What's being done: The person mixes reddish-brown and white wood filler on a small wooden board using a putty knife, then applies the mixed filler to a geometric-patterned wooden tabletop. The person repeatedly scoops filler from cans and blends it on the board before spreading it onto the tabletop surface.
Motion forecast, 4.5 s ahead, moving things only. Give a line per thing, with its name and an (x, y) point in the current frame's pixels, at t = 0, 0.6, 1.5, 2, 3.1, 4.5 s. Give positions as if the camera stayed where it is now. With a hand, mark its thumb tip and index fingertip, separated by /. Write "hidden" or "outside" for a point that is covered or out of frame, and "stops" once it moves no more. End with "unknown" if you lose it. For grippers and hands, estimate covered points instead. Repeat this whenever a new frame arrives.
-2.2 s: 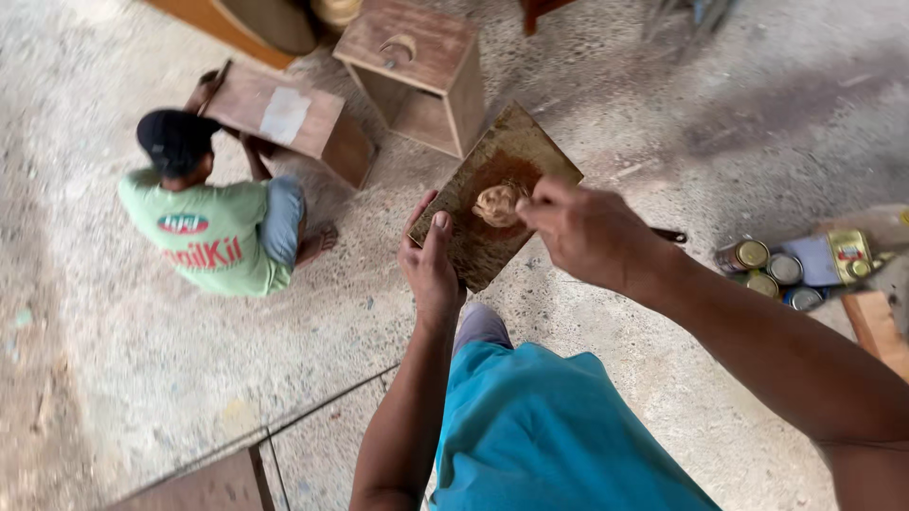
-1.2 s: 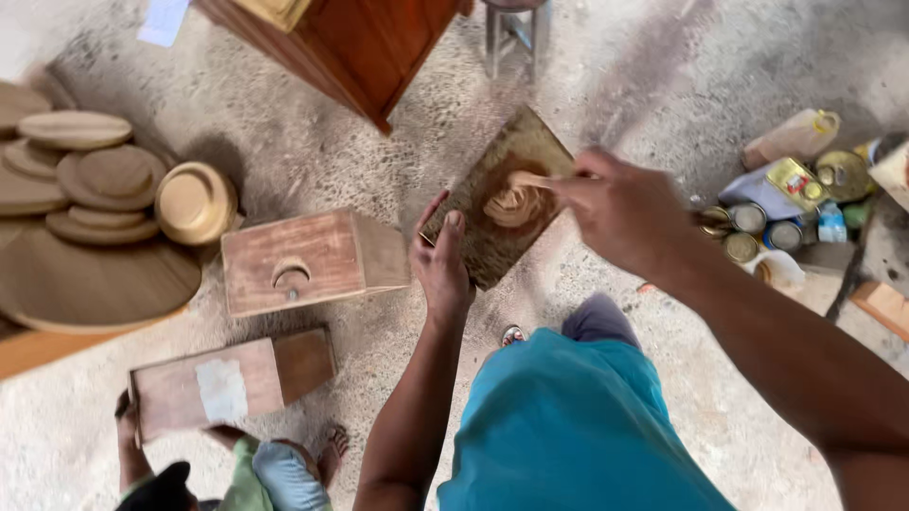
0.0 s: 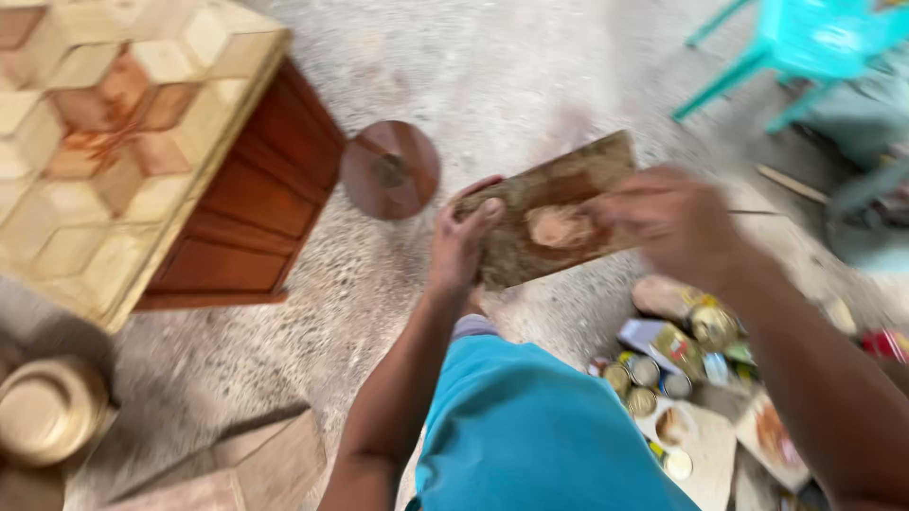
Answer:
small wooden mixing board with filler: (551, 213) (438, 11) outside outside outside outside
dark-handled putty knife: (646, 213) (521, 15) outside outside outside outside
left hand: (493, 200)/(494, 178) (389, 18)/(387, 14) outside outside outside outside
right hand: (619, 218)/(600, 209) (510, 19)/(506, 10) outside outside outside outside

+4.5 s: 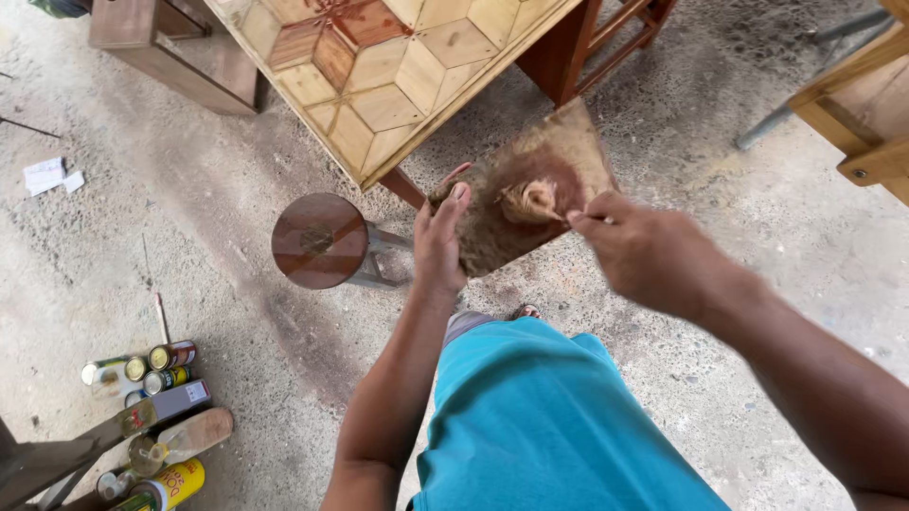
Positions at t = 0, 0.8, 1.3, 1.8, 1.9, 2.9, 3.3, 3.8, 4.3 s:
small wooden mixing board with filler: (525, 192) (539, 222) (525, 212) (518, 211) (514, 214) (502, 232) (474, 235) (399, 250) (342, 290)
dark-handled putty knife: (625, 231) (656, 232) (589, 255) (543, 301) (556, 282) (569, 257) (558, 252) (455, 276) (401, 319)
left hand: (458, 195)/(465, 179) (473, 207)/(479, 199) (460, 215)/(464, 204) (468, 224)/(469, 210) (461, 225)/(463, 211) (441, 236)/(448, 226) (417, 247)/(430, 234) (343, 264)/(357, 251) (289, 307)/(303, 290)
right hand: (599, 228)/(595, 208) (615, 222)/(610, 227) (575, 250)/(573, 248) (528, 273)/(524, 254) (541, 272)/(529, 251) (556, 260)/(544, 242) (546, 245)/(530, 226) (454, 288)/(449, 265) (400, 327)/(390, 308)

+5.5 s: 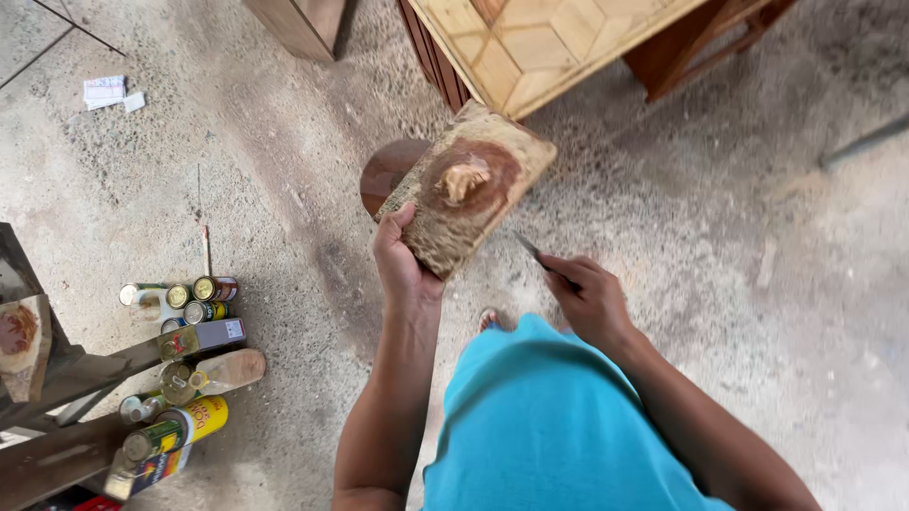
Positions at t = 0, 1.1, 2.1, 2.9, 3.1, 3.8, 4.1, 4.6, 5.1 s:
small wooden mixing board with filler: (464, 190) (497, 181) (605, 198) (826, 26) outside outside stops
dark-handled putty knife: (557, 273) (590, 257) (746, 214) outside outside outside outside outside outside
left hand: (407, 213)/(414, 195) (433, 206)/(440, 175) (537, 204)/(545, 194) (581, 171)/(597, 196) (583, 133)/(575, 155) (642, 223)/(621, 231) (615, 195)/(606, 206) (601, 167)/(589, 182) (614, 168)/(605, 182)
right hand: (552, 268)/(547, 246) (573, 254)/(571, 230) (704, 197)/(702, 176) (901, 71)/(887, 71) outside outside outside outside outside

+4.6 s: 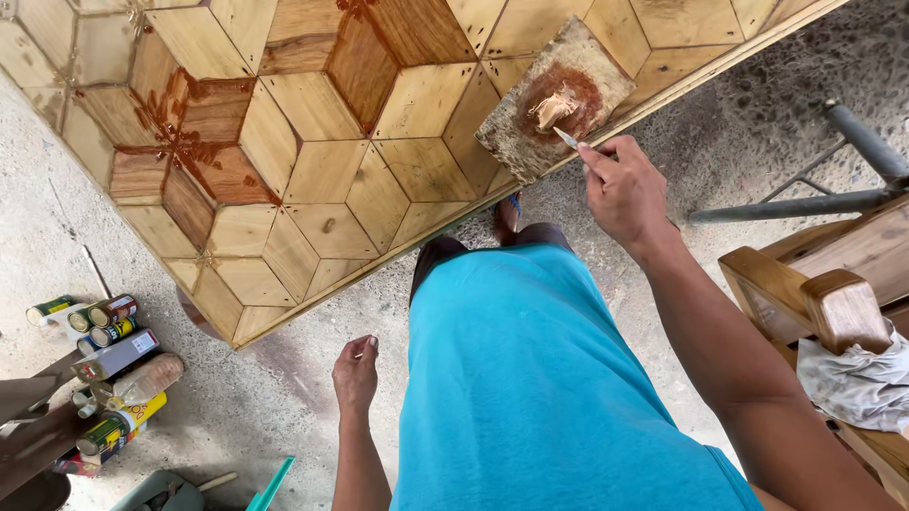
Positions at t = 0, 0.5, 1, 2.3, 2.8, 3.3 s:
small wooden mixing board with filler: (555, 101) (555, 101) (555, 101) (555, 101) (519, 125) (213, 411)
dark-handled putty knife: (599, 166) (584, 189) (623, 202) (665, 118) (630, 165) (405, 380)
left hand: (372, 341)/(370, 342) (382, 346)/(382, 348) (410, 308)/(403, 302) (488, 232)/(474, 198) (450, 152)/(442, 137) (144, 476)/(122, 438)
right hand: (588, 169)/(579, 152) (576, 171)/(568, 158) (605, 199)/(602, 187) (624, 68)/(634, 61) (598, 123)/(604, 121) (391, 385)/(364, 364)

